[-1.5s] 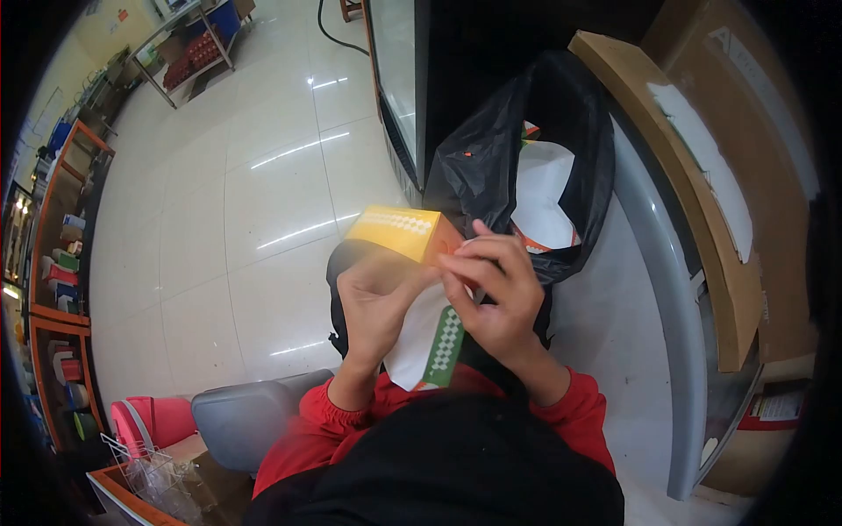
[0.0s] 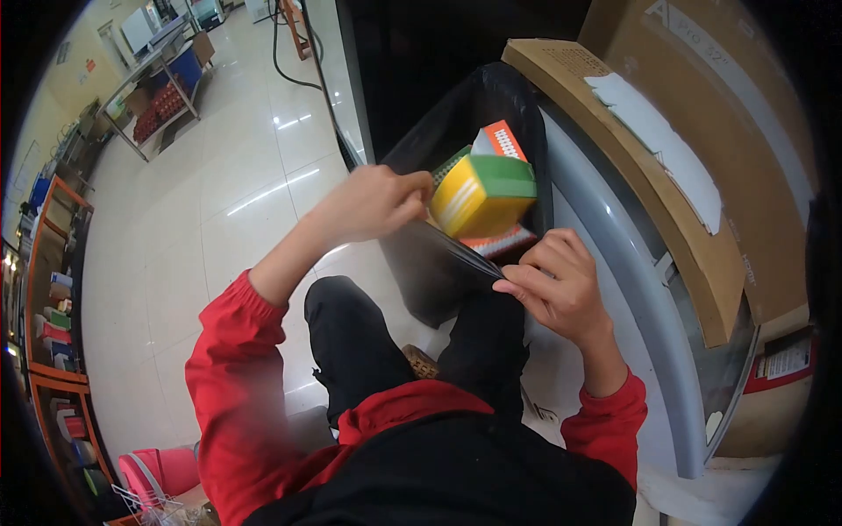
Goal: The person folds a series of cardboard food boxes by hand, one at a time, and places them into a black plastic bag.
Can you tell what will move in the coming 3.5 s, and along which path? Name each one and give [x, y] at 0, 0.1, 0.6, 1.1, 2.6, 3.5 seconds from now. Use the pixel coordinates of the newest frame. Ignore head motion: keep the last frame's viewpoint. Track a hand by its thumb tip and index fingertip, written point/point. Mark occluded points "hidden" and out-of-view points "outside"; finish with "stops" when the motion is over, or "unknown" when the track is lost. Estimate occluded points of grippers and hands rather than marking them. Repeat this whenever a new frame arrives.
yellow, green and orange food box: [482, 196] [476, 175] [476, 175] hidden hidden hidden
flat white box blank with green and orange print: [660, 145] [660, 145] [660, 145] [667, 146] [347, 385] [383, 389]
left hand: [418, 199]/[419, 197] [396, 178]/[394, 181] [414, 220]/[392, 220] [394, 252]/[388, 246] [330, 367]/[327, 367] [362, 362]/[347, 375]
right hand: [496, 290]/[513, 276] [492, 277]/[506, 264] [544, 213]/[551, 210] [623, 118]/[630, 114] [374, 406]/[370, 412] [381, 390]/[373, 373]

